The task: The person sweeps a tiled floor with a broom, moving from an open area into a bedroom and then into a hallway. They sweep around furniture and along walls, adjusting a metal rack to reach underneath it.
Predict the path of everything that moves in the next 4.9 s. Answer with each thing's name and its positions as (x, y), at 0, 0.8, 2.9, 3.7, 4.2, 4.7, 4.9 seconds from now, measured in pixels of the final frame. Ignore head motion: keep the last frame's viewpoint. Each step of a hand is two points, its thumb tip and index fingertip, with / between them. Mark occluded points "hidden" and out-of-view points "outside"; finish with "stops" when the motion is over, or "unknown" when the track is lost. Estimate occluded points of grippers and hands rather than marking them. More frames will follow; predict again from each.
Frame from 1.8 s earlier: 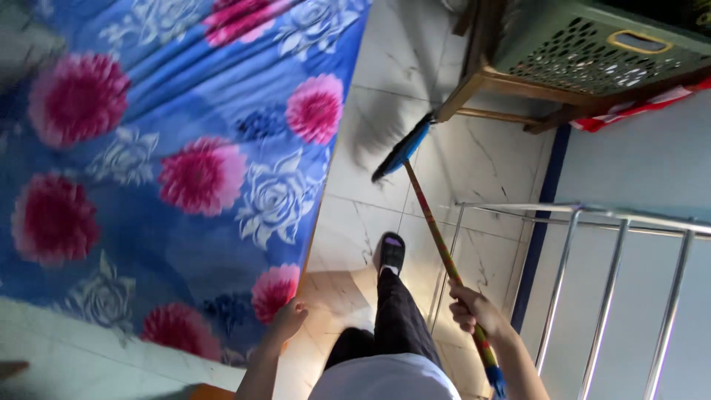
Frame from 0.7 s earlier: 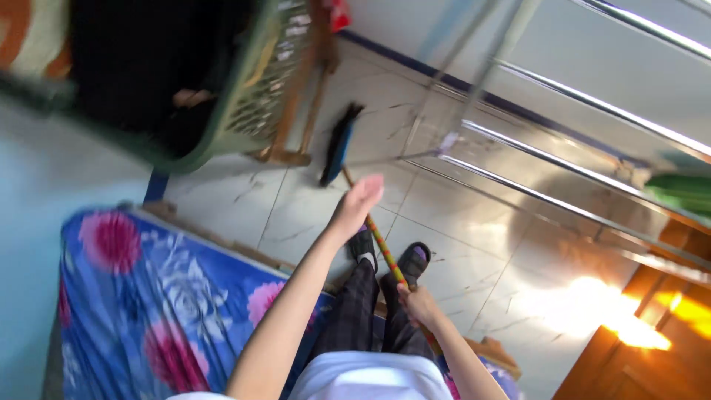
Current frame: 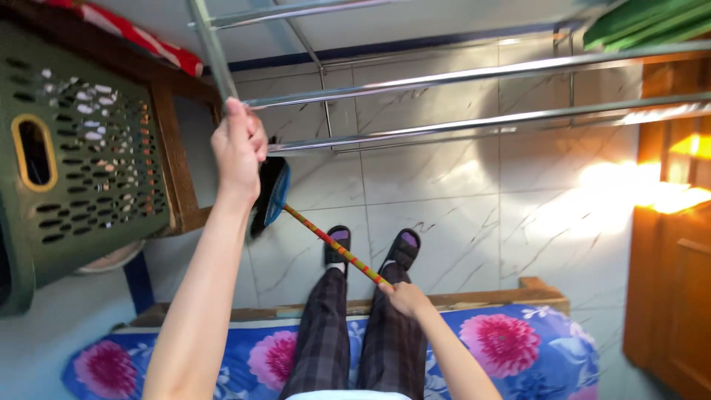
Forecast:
broom with blue head and striped handle: (324, 238) (469, 244) (473, 206) (453, 251) (435, 290) (558, 342) (520, 348)
chrome metal clothes rack: (444, 89) (417, 93) hidden (381, 89) (396, 56) outside outside
right hand: (381, 284)/(392, 295) (505, 344)/(500, 369) (511, 252)/(513, 266) unknown

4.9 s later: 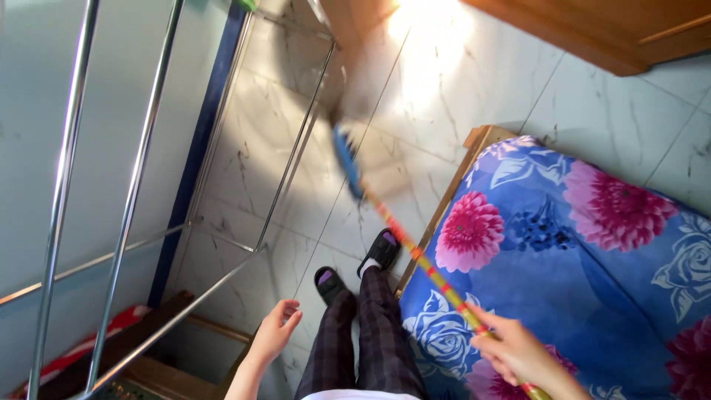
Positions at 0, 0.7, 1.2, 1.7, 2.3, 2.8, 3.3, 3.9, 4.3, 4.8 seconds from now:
broom with blue head and striped handle: (422, 262) (433, 253) (381, 270) (380, 196) (382, 247) (414, 188) (388, 110) outside outside (435, 34)
chrome metal clothes rack: (144, 189) (144, 189) (144, 189) (144, 189) (144, 189) (144, 189) (144, 189) (127, 35) (126, 47) (145, 50)
left hand: (299, 315)/(298, 307) (266, 247)/(265, 238) (261, 216)/(262, 211) (256, 215)/(258, 210) (257, 212)/(259, 208) (250, 205)/(250, 202) outside outside outside outside
right hand: (475, 342)/(469, 306) (445, 350)/(449, 319) (374, 278)/(376, 294) (350, 223)/(351, 221) (353, 303)/(352, 291) (395, 230)/(392, 218) (416, 169)/(416, 171) (479, 29)/(462, 20) outside (471, 79)/(457, 75)

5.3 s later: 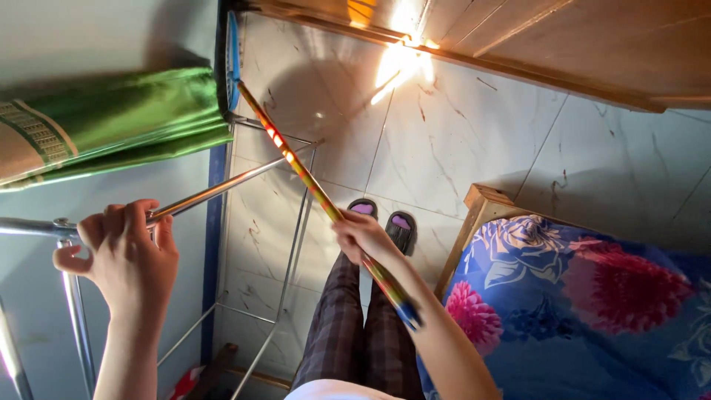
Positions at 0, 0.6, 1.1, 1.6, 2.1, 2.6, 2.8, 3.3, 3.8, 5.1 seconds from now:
broom with blue head and striped handle: (306, 178) (490, 252) (411, 287) (544, 304) (623, 308) (507, 302) (476, 261) outside outside outside
chrome metal clothes rack: (139, 283) (153, 235) (153, 235) (153, 235) (153, 235) (153, 235) (153, 235) (153, 235) hidden hidden
left hand: (154, 221)/(148, 212) (285, 261)/(280, 210) (300, 280)/(306, 252) (308, 278)/(309, 260) (348, 296)/(348, 278) (369, 296)/(368, 279) (373, 291)/(372, 274) (397, 274)/(397, 260) (432, 181)/(430, 166) outside/(705, 184)
right hand: (334, 224)/(321, 209) (502, 312)/(495, 302) (427, 395)/(420, 358) (548, 347)/(543, 320) (614, 347)/(612, 326) outside/(511, 390) (480, 312)/(474, 300) (696, 338)/(690, 318) (657, 364)/(653, 351) (675, 306)/(679, 306)

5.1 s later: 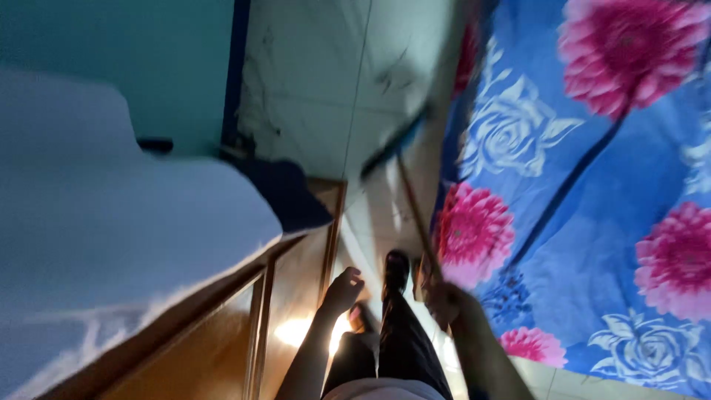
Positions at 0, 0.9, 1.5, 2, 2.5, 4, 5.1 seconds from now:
broom with blue head and striped handle: (420, 228) (412, 121) (431, 60) (417, 30) (378, 66) (369, 95) outside
left hand: (363, 284)/(359, 276) (371, 164)/(366, 165) (340, 111)/(338, 116) (331, 109)/(329, 112) (332, 100)/(329, 104) (329, 111)/(328, 117) (331, 97)/(330, 105)
right hand: (445, 282)/(444, 282) (393, 131)/(407, 133) (446, 125)/(443, 128) (426, 68)/(429, 67) (470, 57)/(479, 58) (418, 63)/(415, 78) outside

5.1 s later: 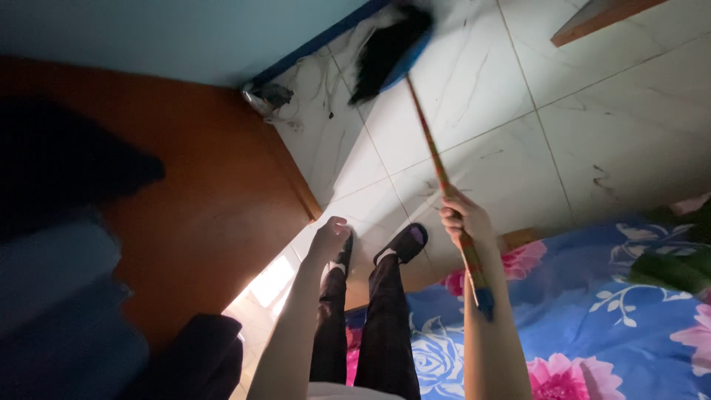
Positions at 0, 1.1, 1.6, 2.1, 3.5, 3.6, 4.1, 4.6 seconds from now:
broom with blue head and striped handle: (434, 156) (517, 212) (400, 270) (530, 256) outside (703, 269) (551, 138) outside
dark wooden door with keys: (605, 16) (605, 16) (605, 16) (605, 16) (605, 16) (605, 16) (605, 16) outside
left hand: (348, 233)/(345, 224) (349, 240)/(346, 236) (353, 217)/(351, 209) (372, 213)/(366, 205) (417, 217)/(416, 209) (410, 214)/(410, 204) (497, 71)/(500, 59) outside
right hand: (443, 201)/(444, 188) (511, 255)/(512, 255) (425, 373)/(423, 351) (521, 305)/(526, 299) (686, 305)/(685, 292) (683, 326)/(674, 322) (562, 210)/(547, 192) (636, 45)/(621, 43)

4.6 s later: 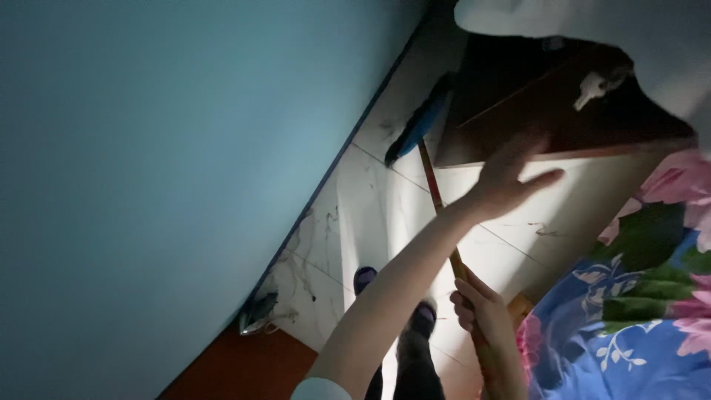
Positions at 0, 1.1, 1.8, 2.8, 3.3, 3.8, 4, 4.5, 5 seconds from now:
broom with blue head and striped handle: (444, 222) (502, 89) (470, 138) (472, 215) (473, 154) (412, 225) (439, 268) (388, 263) (500, 314)
dark wooden door with keys: (555, 100) (573, 121) stops
left hand: (554, 179)/(541, 133) (333, 246)/(327, 245) (349, 248)/(346, 244) (337, 278)/(335, 277) (330, 281)/(326, 278) (322, 282)/(322, 280) (321, 282)/(324, 272) (326, 288)/(324, 282) (399, 276)/(396, 267)
right hand: (461, 284)/(457, 265) (490, 72)/(498, 106) (490, 186)/(480, 187) (489, 268)/(480, 265) (479, 184)/(481, 198) (437, 284)/(431, 273) (466, 338)/(452, 325) (409, 315)/(403, 317) outside/(515, 392)

